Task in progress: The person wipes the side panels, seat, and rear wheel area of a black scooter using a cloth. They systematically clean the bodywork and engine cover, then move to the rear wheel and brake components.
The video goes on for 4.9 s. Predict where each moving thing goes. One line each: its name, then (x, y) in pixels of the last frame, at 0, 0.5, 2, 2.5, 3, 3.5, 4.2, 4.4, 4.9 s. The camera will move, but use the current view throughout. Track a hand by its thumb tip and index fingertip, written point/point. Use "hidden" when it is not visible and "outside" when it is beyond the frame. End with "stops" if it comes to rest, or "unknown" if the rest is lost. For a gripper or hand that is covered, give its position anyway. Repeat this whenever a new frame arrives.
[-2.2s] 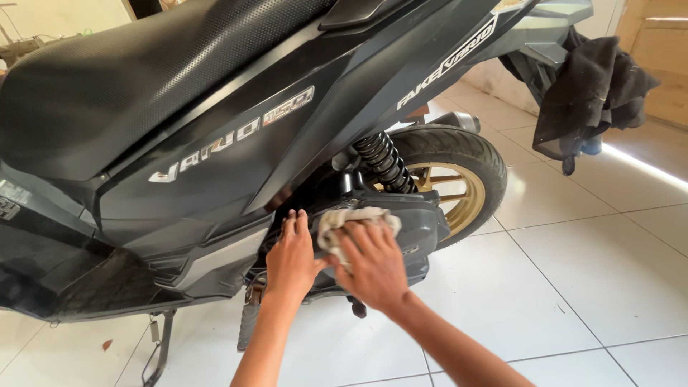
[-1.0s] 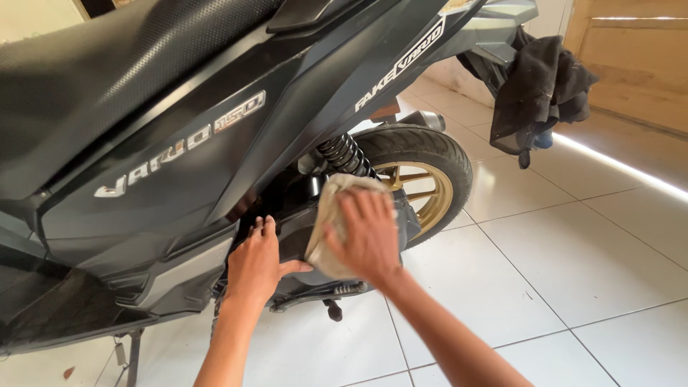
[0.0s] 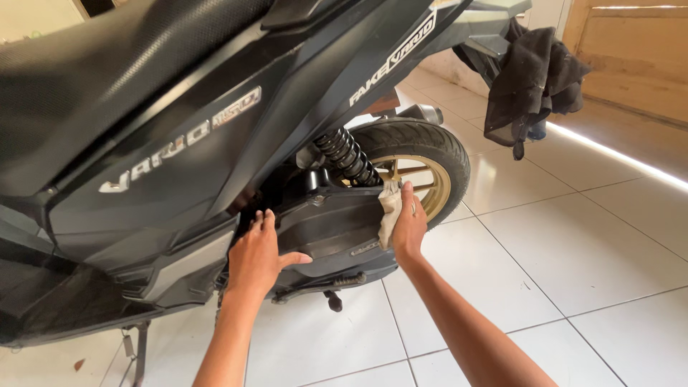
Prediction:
beige cleaning cloth: (390, 210) (343, 223) (286, 241) (351, 222) (275, 241) (333, 233) (337, 231) (310, 239) (349, 222)
left hand: (310, 262)/(265, 211) (301, 260)/(263, 209) (233, 264)/(218, 232) (221, 266)/(224, 234) (229, 268)/(223, 235) (237, 274)/(219, 233) (237, 272)/(223, 234) (237, 272)/(223, 234) (228, 272)/(222, 230)
right hand: (409, 185)/(393, 192) (331, 235)/(348, 216) (278, 272)/(267, 258) (332, 259)/(350, 218) (283, 270)/(258, 251) (316, 269)/(318, 234) (315, 270)/(321, 234) (297, 274)/(294, 244) (339, 247)/(345, 219)

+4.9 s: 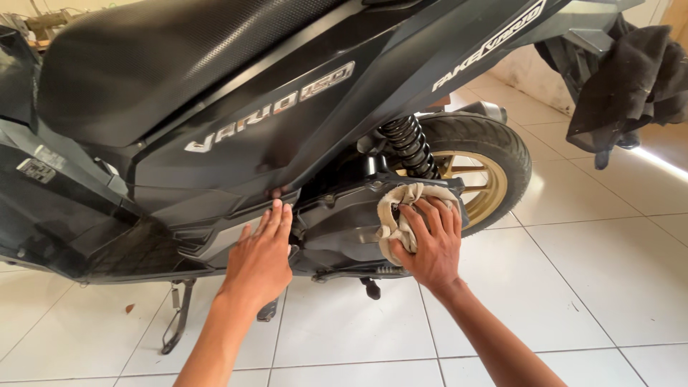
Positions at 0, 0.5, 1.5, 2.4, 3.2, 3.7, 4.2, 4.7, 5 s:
beige cleaning cloth: (409, 213) (356, 214) (384, 212) (431, 214) (437, 233) (422, 221) (342, 231) (417, 216) (428, 198)
left hand: (286, 246)/(285, 205) (286, 261)/(283, 210) (291, 285)/(285, 208) (295, 283)/(286, 210) stops
right hand: (395, 236)/(404, 208) (337, 247)/(343, 223) (363, 236)/(372, 219) (422, 228)/(434, 206) (455, 230)/(450, 240) (398, 222)/(432, 211) (328, 262)/(327, 230) (403, 237)/(415, 210) (409, 211)/(423, 190)

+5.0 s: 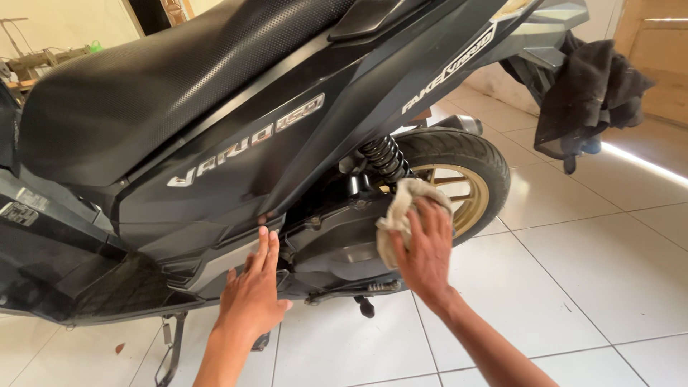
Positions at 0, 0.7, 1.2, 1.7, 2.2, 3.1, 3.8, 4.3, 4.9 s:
beige cleaning cloth: (409, 213) (323, 212) (344, 196) (325, 212) (315, 211) (335, 209) (378, 211) (317, 236) (402, 228)
right hand: (391, 227)/(403, 206) (309, 242)/(313, 213) (316, 212)/(332, 193) (301, 244)/(304, 214) (288, 231)/(299, 202) (308, 227)/(314, 207) (357, 229)/(369, 195) (315, 265)/(299, 244) (388, 251)/(398, 223)

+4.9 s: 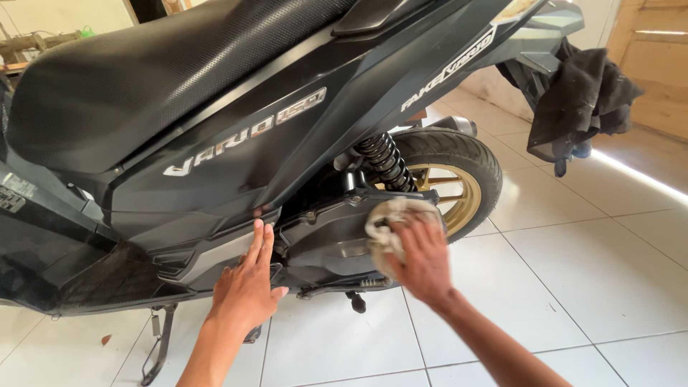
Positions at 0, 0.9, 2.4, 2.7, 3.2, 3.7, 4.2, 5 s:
beige cleaning cloth: (398, 226) (397, 213) (384, 223) (361, 226) (318, 230) (247, 238) (223, 244) (376, 122)
left hand: (281, 293)/(264, 227) (280, 293)/(266, 227) (283, 298)/(268, 227) (282, 299)/(267, 227) (269, 295)/(247, 226) (211, 291)/(179, 216) (211, 284)/(172, 210) (267, 260)/(230, 176)
right hand: (384, 248)/(394, 220) (380, 227)/(395, 191) (370, 243)/(382, 217) (343, 247)/(355, 222) (306, 260)/(297, 227) (250, 268)/(224, 246) (225, 268)/(205, 252) (362, 161)/(371, 109)

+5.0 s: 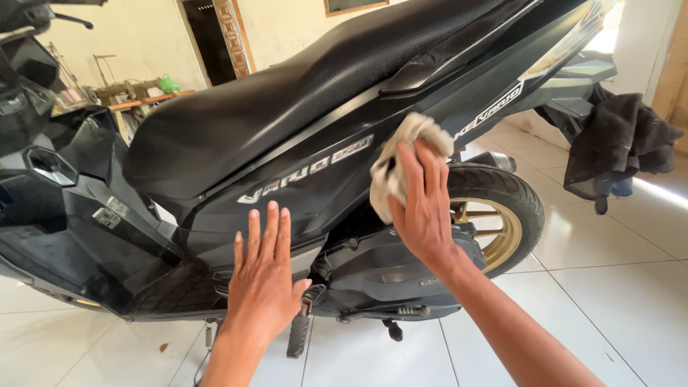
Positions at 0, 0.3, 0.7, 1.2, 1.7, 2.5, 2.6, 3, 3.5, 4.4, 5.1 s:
beige cleaning cloth: (406, 161) (358, 198) (345, 194) (339, 194) (393, 156) (460, 103) (456, 104) (384, 135) (522, 62) (493, 78) outside
left hand: (309, 280)/(283, 207) (309, 272)/(281, 195) (296, 269)/(264, 194) (286, 265)/(252, 187) (303, 263)/(276, 187) (333, 220)/(309, 147) (335, 221)/(315, 151) (338, 221)/(314, 152) (339, 234)/(311, 155) (421, 151)/(376, 77) (429, 159)/(380, 77)
right hand: (394, 194)/(402, 151) (347, 231)/(336, 195) (329, 224)/(321, 191) (325, 222)/(315, 192) (379, 184)/(388, 137) (445, 127)/(478, 72) (435, 121)/(468, 70) (351, 166)/(355, 128) (514, 42)/(559, 20) (465, 82)/(511, 47) outside

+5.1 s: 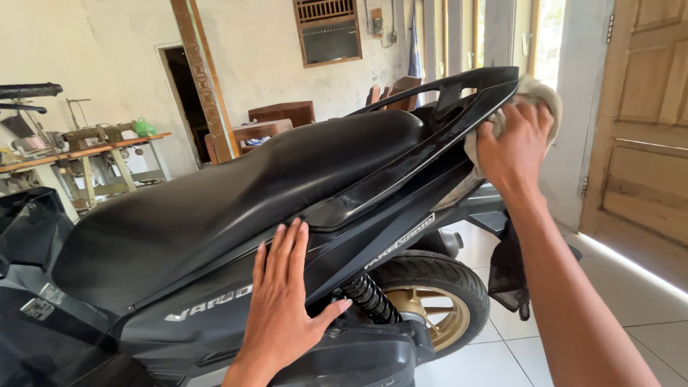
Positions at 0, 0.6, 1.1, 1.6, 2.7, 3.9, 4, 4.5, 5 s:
beige cleaning cloth: (521, 116) (465, 164) (526, 93) (494, 168) (497, 196) (520, 174) (519, 176) (454, 246) (336, 267)
left hand: (348, 300)/(296, 224) (346, 301)/(301, 223) (343, 308)/(303, 224) (343, 312)/(308, 226) (350, 311)/(311, 233) (352, 310)/(313, 231) (354, 309)/(314, 229) (355, 302)/(326, 225) (269, 349)/(252, 288)
right hand: (487, 124)/(497, 105) (421, 178)/(466, 136) (518, 97)/(526, 78) (484, 153)/(526, 151) (483, 214)/(500, 193) (498, 182)/(515, 170) (491, 192)/(509, 174) (446, 236)/(464, 228) (293, 292)/(330, 269)

